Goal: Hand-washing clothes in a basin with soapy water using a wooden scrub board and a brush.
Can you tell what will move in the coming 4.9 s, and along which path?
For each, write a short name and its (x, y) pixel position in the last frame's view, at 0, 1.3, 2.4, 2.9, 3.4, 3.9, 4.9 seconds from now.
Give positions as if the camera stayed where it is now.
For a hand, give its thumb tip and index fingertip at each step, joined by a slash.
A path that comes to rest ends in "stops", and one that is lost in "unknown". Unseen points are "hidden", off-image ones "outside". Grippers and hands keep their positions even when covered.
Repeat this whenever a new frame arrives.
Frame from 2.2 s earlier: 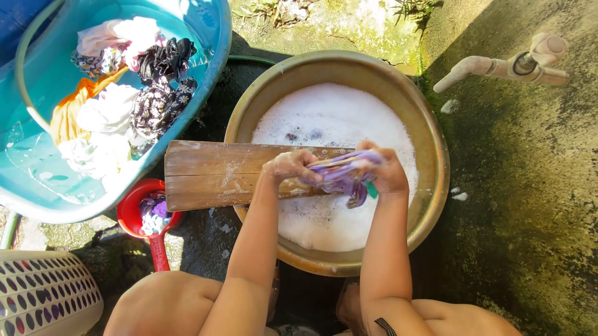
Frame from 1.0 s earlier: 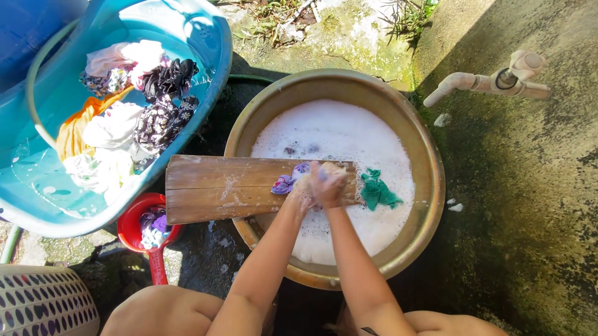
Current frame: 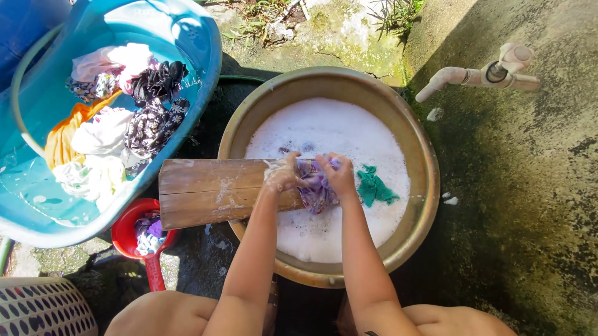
purple patterned garment: (314, 183) (321, 170) hidden (196, 113) (138, 93) stops
green scrubbing cloth: (374, 187) (374, 187) (374, 187) (374, 187) (362, 166) (377, 186) (346, 169)
left hand: (311, 179)/(300, 160) (306, 157)/(313, 153) (307, 237)/(307, 237) (224, 133)/(228, 128) (289, 227)/(301, 224) (308, 223)/(309, 222) (244, 160)/(241, 150)
right hand: (319, 156)/(326, 166) (317, 156)/(322, 156) (263, 205)/(272, 209) (301, 166)/(287, 173) (362, 170)/(373, 169) (360, 190)/(376, 183) (345, 172)/(351, 158)

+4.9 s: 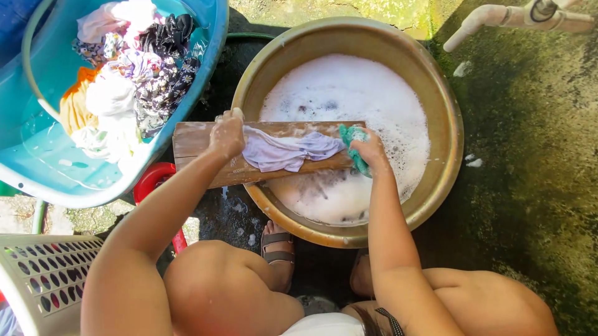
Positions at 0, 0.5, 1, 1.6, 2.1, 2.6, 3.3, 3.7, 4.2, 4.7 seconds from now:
green scrubbing cloth: (355, 146) (368, 139) stops
white underwear with blue print: (288, 149) (280, 144) (262, 136) (279, 139) (287, 133) (292, 146) (326, 176) (341, 199) (345, 180) (338, 165)
left hand: (245, 134)/(242, 123) (237, 125)/(231, 122) (301, 149)/(286, 140) (267, 112)/(268, 118) (262, 124)/(271, 127) (280, 155)/(297, 151) (287, 206)/(294, 194) (308, 201)/(312, 194) (304, 191)/(306, 190) (283, 193)/(287, 185)
right hand: (354, 144)/(361, 129) (324, 139)/(334, 135) (313, 119)/(315, 115) (301, 125)/(304, 123) (320, 117)/(321, 103) (294, 104)/(282, 111) (382, 190)/(379, 188) (365, 209)/(362, 205) (371, 180)/(377, 179) (390, 160)/(373, 152)

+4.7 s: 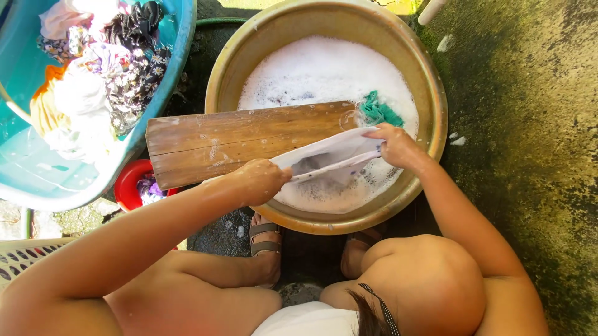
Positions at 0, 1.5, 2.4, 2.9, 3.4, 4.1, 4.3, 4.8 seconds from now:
green scrubbing cloth: (378, 111) (264, 132) (282, 141) (295, 108) (259, 154) (293, 139) (288, 143) (305, 129)
white underwear with blue print: (329, 156) (309, 129) (308, 125) (293, 135) (304, 130) (301, 129) (304, 128) (298, 135)
left hand: (274, 187)/(278, 179) (242, 151)/(241, 156) (248, 161)/(244, 165) stops
right hand: (382, 148)/(365, 141) (257, 140)/(268, 135) (278, 135)/(286, 136) (283, 117)/(292, 118) (259, 145)/(266, 139) (290, 135)/(296, 130) (297, 132)/(301, 128) (301, 129)/(305, 128)

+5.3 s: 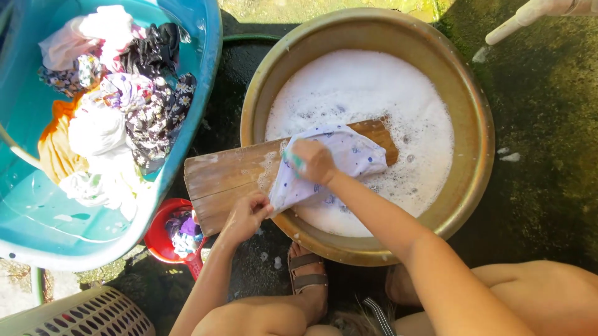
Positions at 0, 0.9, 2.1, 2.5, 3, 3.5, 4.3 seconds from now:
green scrubbing cloth: (292, 160) (361, 139) (291, 184) (368, 146) (356, 204) (341, 212) (414, 142)
white underwear with blue print: (335, 159) (307, 158) (325, 169) (317, 172) (320, 172) (307, 173) (310, 145)
left hand: (270, 207)/(267, 210) (254, 187)/(253, 192) (269, 209)/(271, 203) (279, 197)/(283, 191) (294, 167)/(295, 166) (283, 170)/(287, 157) (258, 132)/(250, 110)
right hand: (290, 161)/(292, 154) (351, 139)/(358, 137) (286, 171)/(292, 168) (356, 142)/(361, 136) (351, 194)/(350, 190) (336, 202)/(333, 194) (417, 115)/(405, 123)

